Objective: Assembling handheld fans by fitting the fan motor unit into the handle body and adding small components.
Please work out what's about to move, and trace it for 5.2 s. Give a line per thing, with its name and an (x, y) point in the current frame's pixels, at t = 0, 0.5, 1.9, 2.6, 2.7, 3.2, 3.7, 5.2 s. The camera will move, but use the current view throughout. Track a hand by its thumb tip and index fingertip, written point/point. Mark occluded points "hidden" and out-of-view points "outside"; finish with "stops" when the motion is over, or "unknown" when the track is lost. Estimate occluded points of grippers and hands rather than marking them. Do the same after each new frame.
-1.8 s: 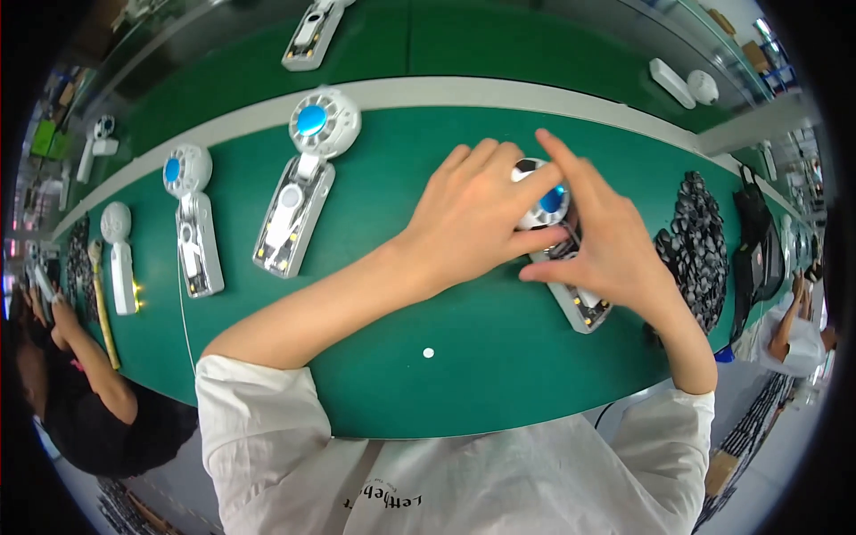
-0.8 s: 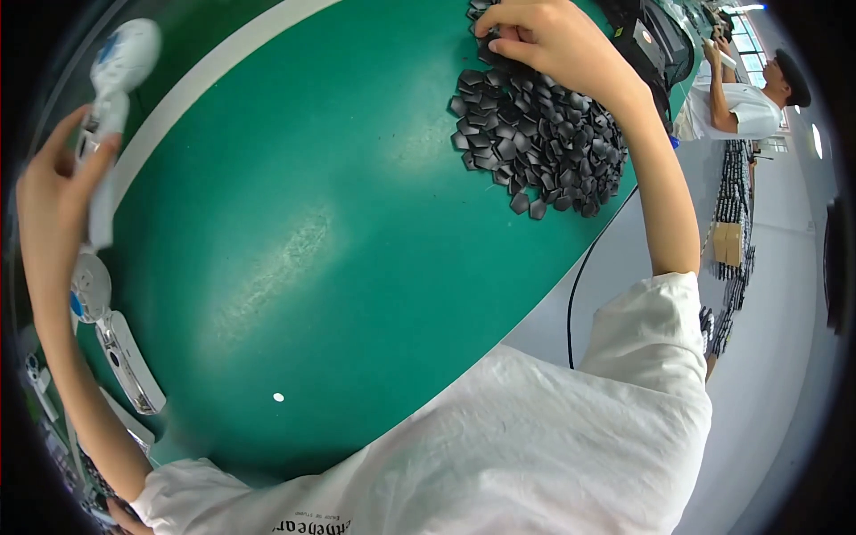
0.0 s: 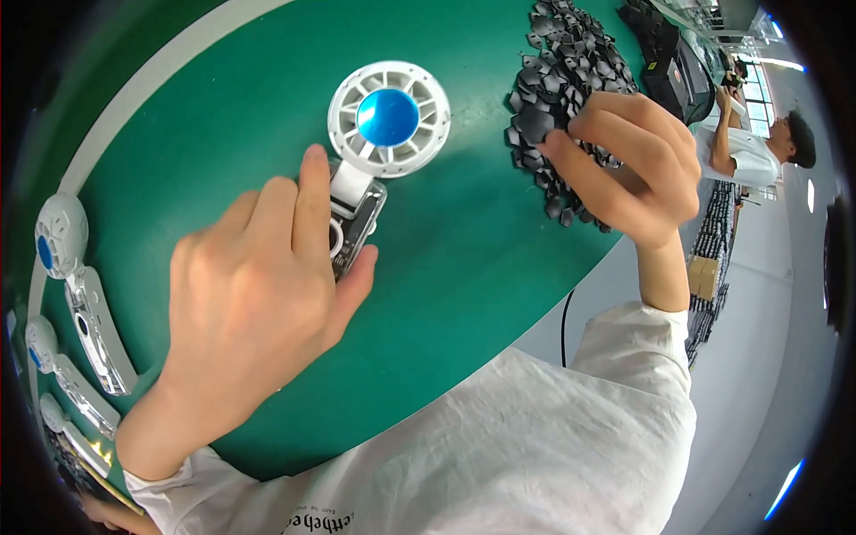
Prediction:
white handheld fan with blue cap: (350, 194) (319, 213) (238, 283) (304, 243) (297, 241) (314, 257) (358, 226) (357, 240)
black pentagon plastic piece: (534, 124) (418, 197) (360, 248) (376, 163) (365, 161) (373, 173) (403, 148) (434, 157)
left hand: (329, 253)/(316, 159) (310, 259)/(302, 171) (286, 280)/(260, 204) (330, 232)/(324, 125) (322, 219)/(321, 113) (342, 176)/(373, 80) (404, 154)/(357, 75) (434, 201)/(428, 75)
right hand: (555, 136)/(557, 141) (459, 181)/(441, 162) (382, 262)/(368, 269) (387, 136)/(394, 36) (369, 154)/(388, 20) (343, 221)/(373, 60) (402, 167)/(419, 55) (461, 165)/(468, 163)

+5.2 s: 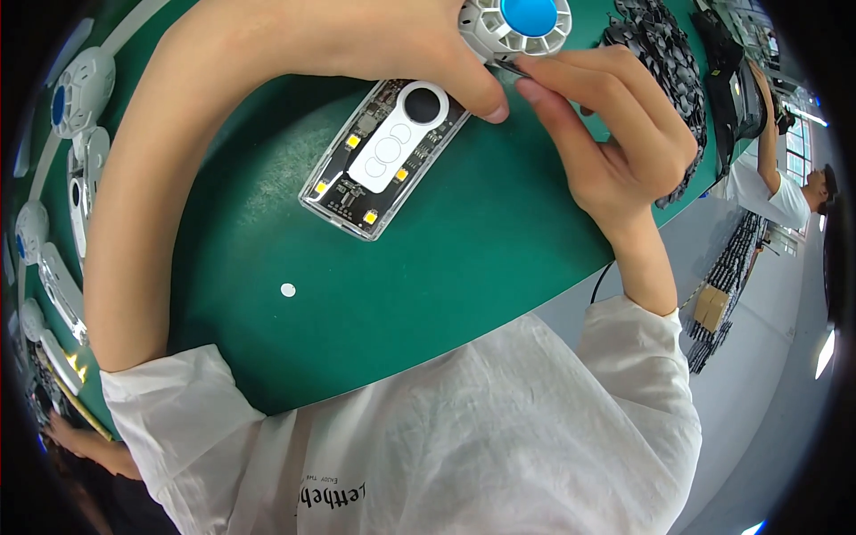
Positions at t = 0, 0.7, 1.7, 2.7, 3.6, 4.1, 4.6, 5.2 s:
white handheld fan with blue cap: (431, 96) (449, 86) (398, 92) (405, 119) (454, 4) (455, 6) (465, 2) (502, 44)
black pentagon plastic piece: (506, 67) (521, 53) (486, 52) hidden hidden hidden (469, 3) hidden
black pentagon plastic piece: hidden hidden hidden hidden hidden hidden (538, 22) (523, 86)
left hand: (506, 95)/outside (516, 89)/(499, 3) (479, 76)/outside (477, 86)/(456, 20) (438, 49)/outside (495, 51)/outside (487, 48)/outside (519, 90)/outside
right hand: (530, 81)/(540, 75) (537, 108)/(526, 68) (487, 55)/outside (458, 117)/outside (638, 9)/outside (633, 2)/outside (559, 33)/(573, 15) (505, 82)/outside

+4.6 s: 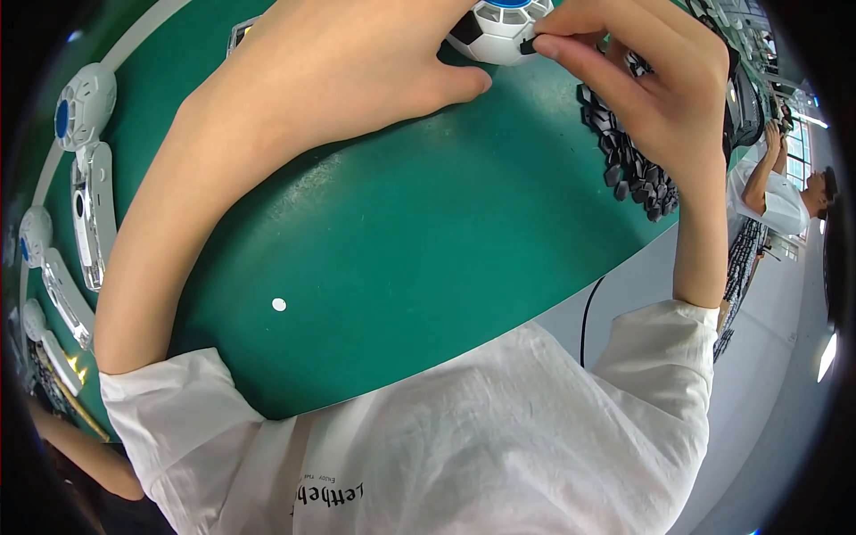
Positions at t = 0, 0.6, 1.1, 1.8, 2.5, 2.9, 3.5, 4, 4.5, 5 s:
white handheld fan with blue cap: (461, 27) (496, 68) (493, 61) (519, 63) (470, 64) (425, 67) (455, 77) (465, 79) (472, 78) (431, 54)
black pentagon plastic piece: (530, 45) (515, 108) (519, 100) (500, 105) (484, 110) (374, 105) (411, 95) (422, 86) hidden hidden
black pentagon plastic piece: hidden hidden hidden hidden hidden hidden (608, 26) (505, 118) (473, 115) (449, 120)
left hand: (482, 71)/outside (512, 111)/(542, 15) (523, 110)/(556, 23) (507, 123)/(526, 38) (439, 113)/(504, 23) (420, 127)/(482, 24) (460, 140)/(474, 41) (443, 147)/(466, 58) (515, 141)/(498, 45) (489, 122)/(508, 41)
right hand: (549, 56)/(562, 39) (497, 106)/outside (512, 98)/outside (531, 118)/outside (647, 45)/(643, 22) (615, 37)/(610, 14) (623, 33)/(610, 13) (545, 99)/(532, 71) (486, 96)/(467, 3) (415, 149)/outside

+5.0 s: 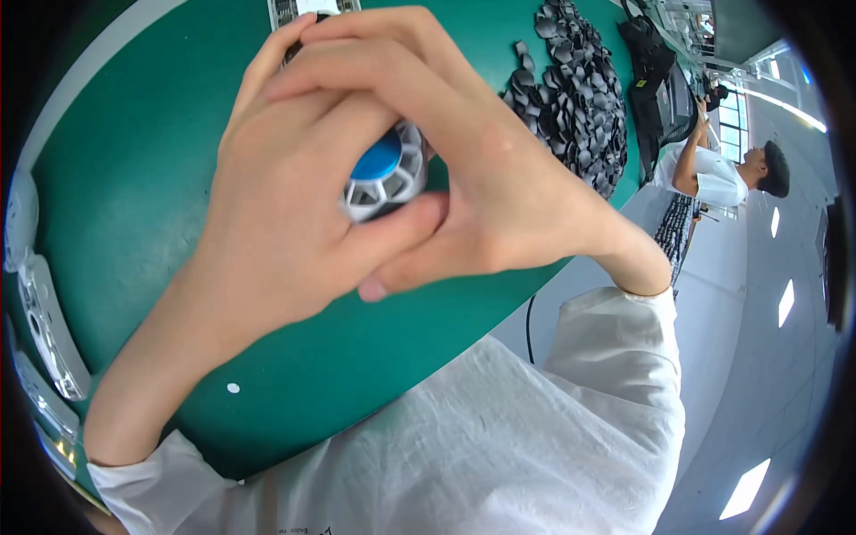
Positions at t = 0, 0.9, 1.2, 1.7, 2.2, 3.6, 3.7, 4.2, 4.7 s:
white handheld fan with blue cap: (368, 140) (418, 159) (432, 154) (379, 112) (346, 152) (225, 207) (261, 197) (294, 172) (272, 193)
black pentagon plastic piece: (388, 210) (414, 210) (420, 203) (402, 206) (308, 306) (175, 233) (211, 220) hidden hidden
black pentagon plastic piece: hidden hidden hidden hidden (556, 44) (272, 216) (289, 226) (292, 243) (267, 260)
left hand: (422, 181)/(441, 97) (412, 188)/(413, 114) (422, 186)/(423, 111) (407, 201)/(410, 123) (366, 294)/(371, 223) (230, 257)/(199, 180) (273, 246)/(246, 164) (283, 226)/(256, 140) (266, 221)/(241, 148)
right hand: (364, 258)/(306, 14) (386, 222)/(345, 94) (365, 195)/(337, 79) (406, 247)/(399, 97) (556, 48)/(556, 32) (347, 239)/(330, 229) (359, 240)/(341, 228) (287, 215)/(209, 132) (265, 284)/(211, 249)

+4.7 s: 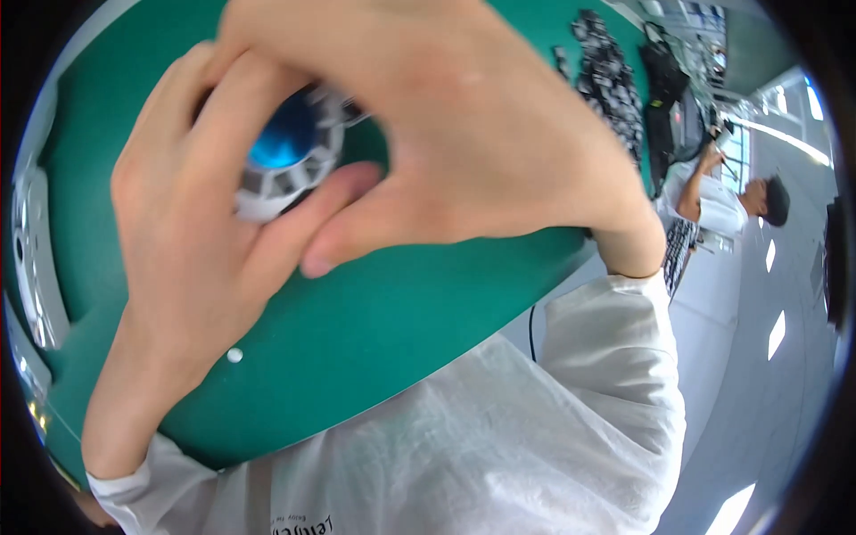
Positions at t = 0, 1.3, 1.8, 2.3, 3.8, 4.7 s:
white handheld fan with blue cap: (321, 120) (339, 91) (333, 81) (396, 136) (474, 165) (472, 155)
black pentagon plastic piece: (297, 202) (215, 115) (223, 95) (262, 102) hidden hidden
black pentagon plastic piece: hidden hidden (565, 9) (459, 132) (452, 137) (445, 138)
left hand: (298, 163)/(297, 60) (256, 126)/(310, 24) (308, 103)/outside (306, 152)/(340, 17) (423, 190)/(478, 46) (409, 165)/(472, 38)
right hand: (288, 232)/(230, 171) (581, 39)/(590, 35) (575, 25)/(586, 13) (490, 131)/(501, 121) (477, 127)/(481, 129) (474, 131)/(483, 122)

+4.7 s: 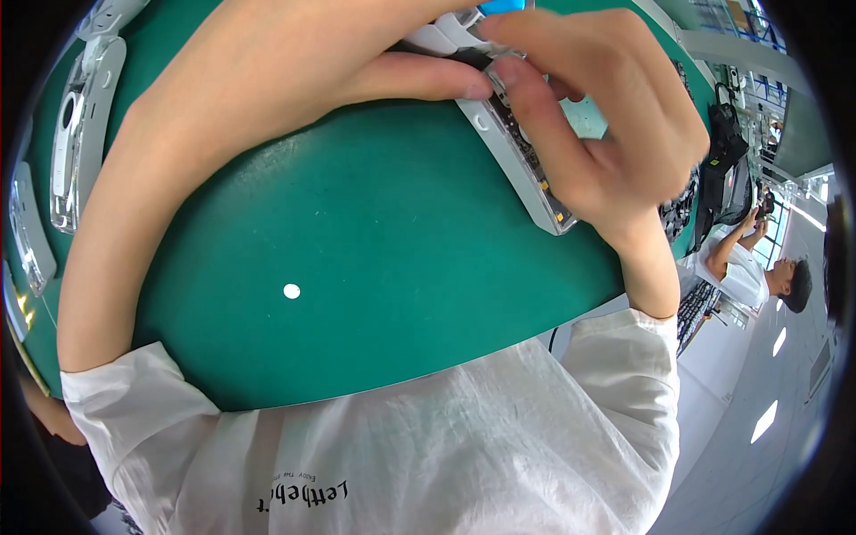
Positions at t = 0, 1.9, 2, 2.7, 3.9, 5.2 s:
white handheld fan with blue cap: (498, 87) (490, 118) (489, 100) outside hidden hidden
black pentagon plastic piece: hidden hidden hidden hidden (580, 129) (562, 154)
left hand: (433, 85)/outside (471, 90)/(494, 32) (472, 92)/(492, 35) (159, 67)/outside unknown
right hand: (502, 63)/(509, 43) (452, 81)/outside (457, 93)/outside unknown

